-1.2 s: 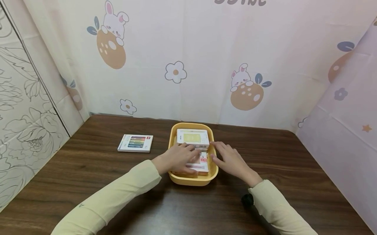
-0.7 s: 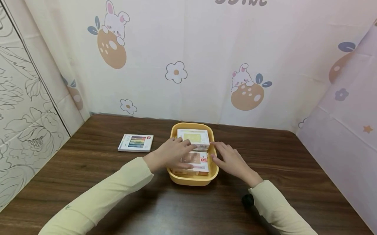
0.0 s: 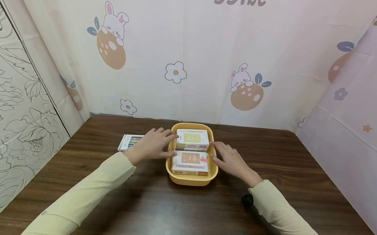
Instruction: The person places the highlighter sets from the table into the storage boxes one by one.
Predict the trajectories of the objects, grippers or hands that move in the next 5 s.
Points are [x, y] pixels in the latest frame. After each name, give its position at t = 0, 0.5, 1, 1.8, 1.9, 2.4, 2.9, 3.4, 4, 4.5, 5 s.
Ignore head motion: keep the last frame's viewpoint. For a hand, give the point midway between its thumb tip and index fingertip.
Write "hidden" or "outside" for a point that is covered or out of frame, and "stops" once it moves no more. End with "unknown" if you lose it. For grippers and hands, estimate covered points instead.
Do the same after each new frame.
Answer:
white box with multicolored highlighters pictured: [135, 143] [135, 143] [135, 143] [136, 144] [137, 144] [136, 144] [137, 144] [137, 143] [141, 141] [143, 138] [147, 135]
left hand: [183, 146] [166, 139] [155, 141] [148, 144] [148, 145] [149, 144] [149, 145] [149, 145] [154, 143] [157, 139] [161, 138]

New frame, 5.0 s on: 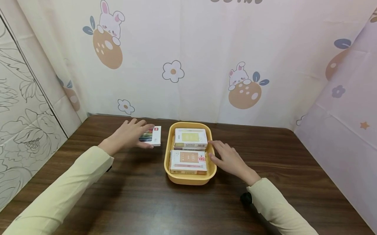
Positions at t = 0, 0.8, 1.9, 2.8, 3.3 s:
white box with multicolored highlighters pictured: [144, 135] [160, 142] [187, 150] [190, 156] [189, 157]
left hand: [159, 137] [174, 145] [200, 153] [205, 158] [204, 159]

